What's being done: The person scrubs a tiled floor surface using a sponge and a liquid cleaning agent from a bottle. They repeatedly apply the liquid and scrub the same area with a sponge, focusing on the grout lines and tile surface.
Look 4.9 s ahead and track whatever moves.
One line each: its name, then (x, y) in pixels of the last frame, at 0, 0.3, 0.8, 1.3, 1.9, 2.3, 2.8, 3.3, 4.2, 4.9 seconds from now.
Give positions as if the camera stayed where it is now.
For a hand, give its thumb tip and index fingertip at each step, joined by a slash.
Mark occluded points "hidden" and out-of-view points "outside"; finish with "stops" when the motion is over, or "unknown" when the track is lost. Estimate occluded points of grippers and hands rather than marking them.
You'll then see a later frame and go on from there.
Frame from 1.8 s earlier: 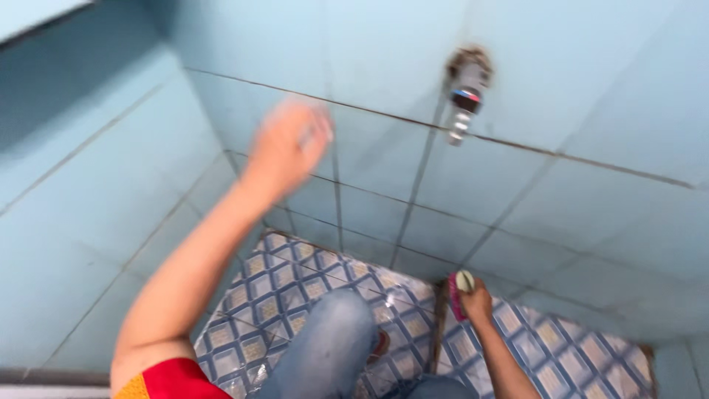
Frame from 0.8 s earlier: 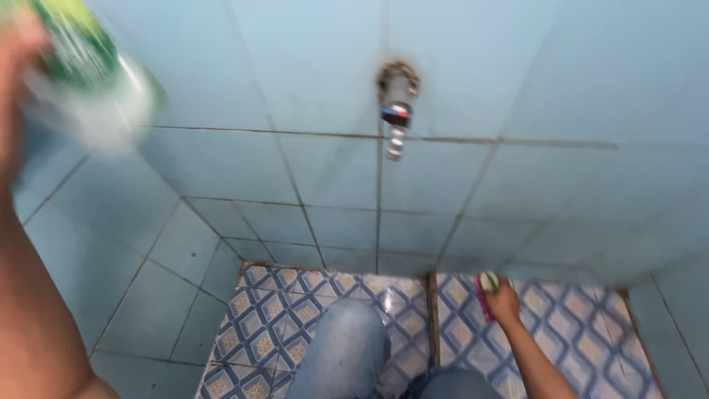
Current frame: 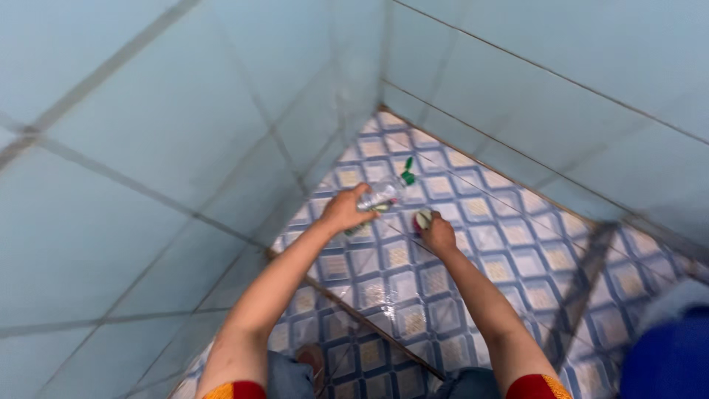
scrub brush with pink bristles: (423, 222) (454, 236) (454, 241) (441, 221) (396, 220) (450, 213) (502, 193) (459, 228) (459, 251) (459, 244)
clear dish soap bottle with green cap: (377, 199) (377, 208) (369, 211) (373, 186) (383, 166) (386, 177) (397, 183) (410, 179) (404, 195) (383, 197)
left hand: (377, 217)/(370, 191) (377, 220)/(382, 200) (374, 209)/(381, 204) (371, 207)/(363, 182) (394, 181)/(378, 158) (393, 193)/(379, 166) (408, 197)/(391, 175) (417, 194)/(403, 168) (418, 203)/(402, 184) (398, 207)/(381, 184)
right hand: (420, 226)/(432, 213) (449, 241)/(465, 228) (449, 248)/(461, 232) (431, 224)/(436, 218) (391, 229)/(397, 221) (438, 207)/(453, 205) (489, 194)/(489, 189) (453, 232)/(467, 221) (454, 255)/(464, 252) (451, 240)/(460, 253)

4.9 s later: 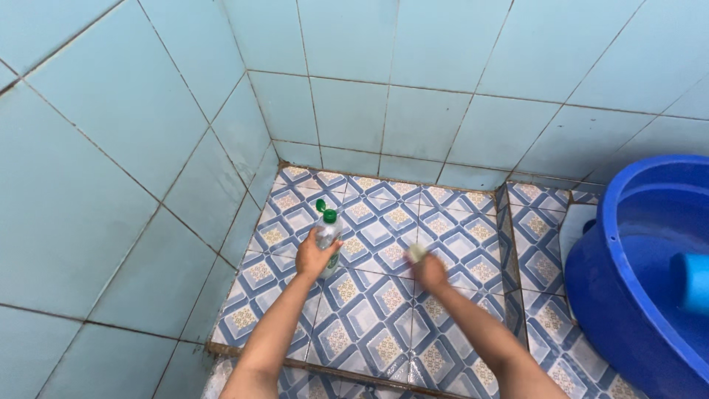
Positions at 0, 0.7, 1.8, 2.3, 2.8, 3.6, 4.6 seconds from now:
scrub brush with pink bristles: (415, 256) (379, 270) (417, 269) (407, 276) (381, 259) (342, 253) (294, 348)
clear dish soap bottle with green cap: (327, 239) (333, 238) (341, 240) (341, 239) (302, 238) (271, 238) (268, 250)
left hand: (343, 244)/(320, 228) (348, 242)/(327, 229) (356, 238)/(334, 227) (353, 233)/(330, 225) (315, 234)/(292, 228) (286, 243)/(263, 228) (283, 256)/(259, 241)
right hand: (406, 255)/(420, 264) (380, 278)/(388, 265) (418, 279)/(421, 273) (417, 284)/(411, 275) (382, 265)/(389, 259) (341, 265)/(344, 258) (307, 355)/(299, 335)

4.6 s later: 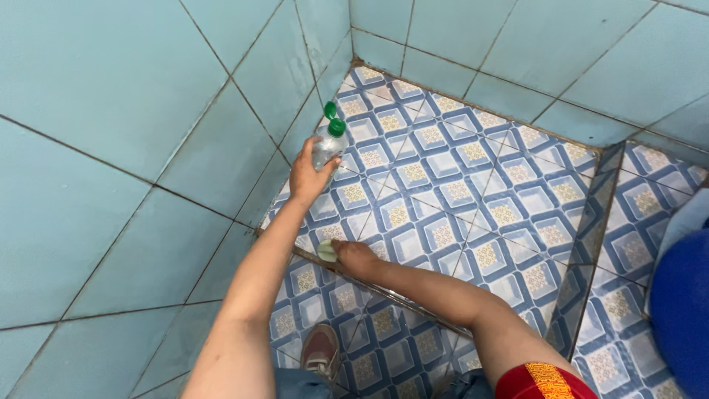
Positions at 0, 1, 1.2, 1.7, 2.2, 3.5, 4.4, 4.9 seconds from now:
scrub brush with pink bristles: (329, 250) (424, 198) (423, 198) hidden hidden (454, 209) (426, 212) (417, 217)
clear dish soap bottle with green cap: (327, 151) (369, 177) (372, 181) (373, 182) (373, 182) (375, 174) (360, 162) (349, 162)
left hand: (340, 161)/(319, 139) (379, 184)/(356, 165) (383, 193)/(353, 195) (452, 211)/(451, 205) (457, 211)/(457, 209) (388, 187)/(373, 164) (368, 158)/(350, 148) (357, 153)/(340, 140)
right hand: (340, 259)/(335, 240) (422, 198)/(434, 175) (418, 195)/(430, 174) (420, 213)/(416, 184) (416, 201)/(419, 179) (456, 214)/(462, 212) (420, 224)/(433, 203) (416, 227)/(423, 208)

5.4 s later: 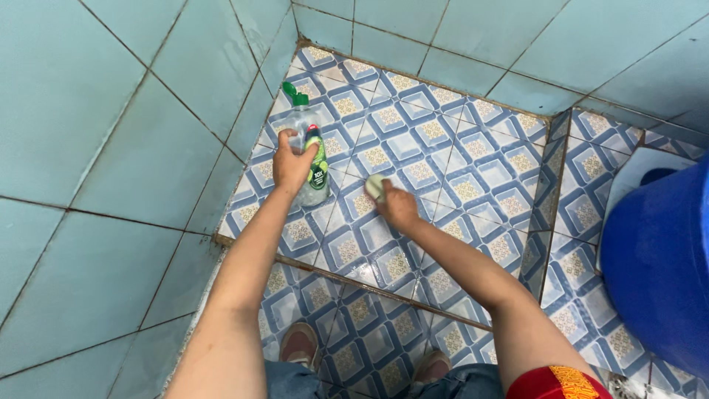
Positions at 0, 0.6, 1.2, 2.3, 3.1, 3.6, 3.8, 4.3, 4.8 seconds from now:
scrub brush with pink bristles: (376, 188) (394, 185) (397, 186) (335, 175) (284, 186) (254, 196) (237, 222) (241, 222) (442, 144)
clear dish soap bottle with green cap: (309, 155) (312, 154) (361, 164) (279, 168) (220, 198) (217, 199) (212, 198) (220, 196) (274, 161)
left hand: (316, 146)/(294, 134) (324, 149)/(302, 134) (378, 166)/(356, 145) (298, 168)/(267, 151) (236, 202)/(204, 184) (225, 209)/(197, 187) (223, 207)/(195, 189) (229, 203)/(201, 184) (282, 179)/(263, 157)
right hand: (373, 203)/(382, 182) (391, 197)/(401, 186) (403, 198)/(413, 178) (337, 185)/(341, 176) (283, 197)/(292, 187) (259, 206)/(261, 192) (247, 223)/(242, 214) (250, 222)/(247, 213) (428, 132)/(450, 137)

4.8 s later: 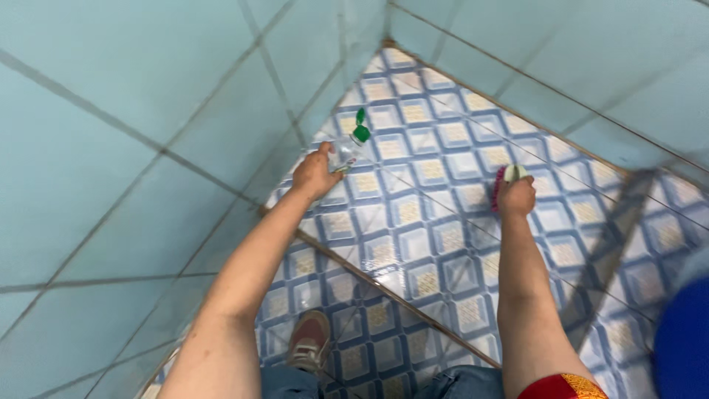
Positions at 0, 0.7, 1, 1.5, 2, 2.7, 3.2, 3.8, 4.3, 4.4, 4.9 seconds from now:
scrub brush with pink bristles: (507, 182) (487, 201) (518, 215) (487, 201) (467, 223) (556, 295) (511, 263) (487, 246) (443, 224) (468, 222) (397, 219)
clear dish soap bottle with green cap: (338, 156) (410, 158) (410, 153) (439, 162) (488, 153) (502, 169) (497, 170) (485, 162) (466, 151) (461, 149) (419, 132)
left hand: (342, 176)/(330, 150) (406, 178)/(401, 150) (408, 173)/(397, 146) (430, 178)/(423, 153) (482, 172)/(484, 142) (496, 188)/(503, 155) (492, 186)/(498, 151) (479, 179)/(485, 146) (460, 170)/(464, 135) (454, 169)/(457, 133) (419, 152)/(408, 119)
right hand: (497, 166)/(518, 177) (483, 205)/(484, 215) (507, 214)/(518, 223) (475, 213)/(477, 212) (463, 232)/(477, 223) (545, 293)/(567, 305) (501, 264)/(526, 269) (483, 247)/(495, 249) (442, 230)/(461, 223) (459, 228)/(470, 225) (390, 228)/(409, 216)

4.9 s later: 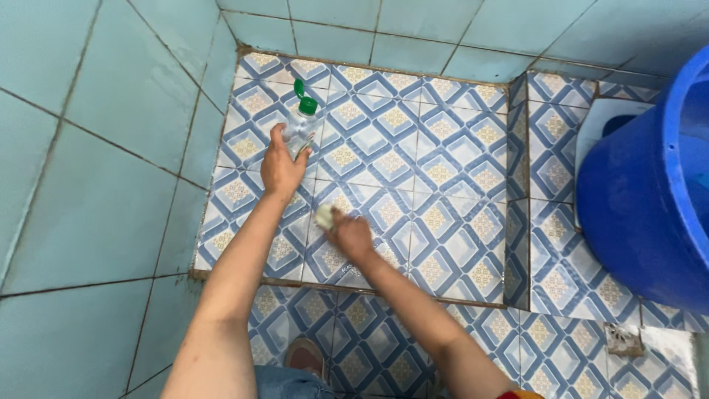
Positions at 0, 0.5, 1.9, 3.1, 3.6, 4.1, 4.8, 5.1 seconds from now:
scrub brush with pink bristles: (327, 218) (314, 230) (341, 215) (352, 198) (372, 187) (387, 167) (380, 168) (408, 161)
clear dish soap bottle with green cap: (299, 132) (276, 133) (298, 139) (299, 148) (308, 153) (302, 156) (304, 157) (309, 155)
left hand: (309, 151)/(281, 125) (291, 152)/(259, 129) (305, 158)/(279, 130) (315, 151)/(287, 139) (327, 159)/(297, 130) (320, 159)/(303, 143) (320, 161)/(300, 144) (326, 162)/(306, 144)
right hand: (324, 230)/(337, 209) (316, 244)/(324, 221) (339, 223)/(353, 209) (348, 204)/(365, 188) (362, 191)/(382, 180) (377, 169)/(399, 165) (371, 174)/(391, 166) (395, 163)/(414, 161)

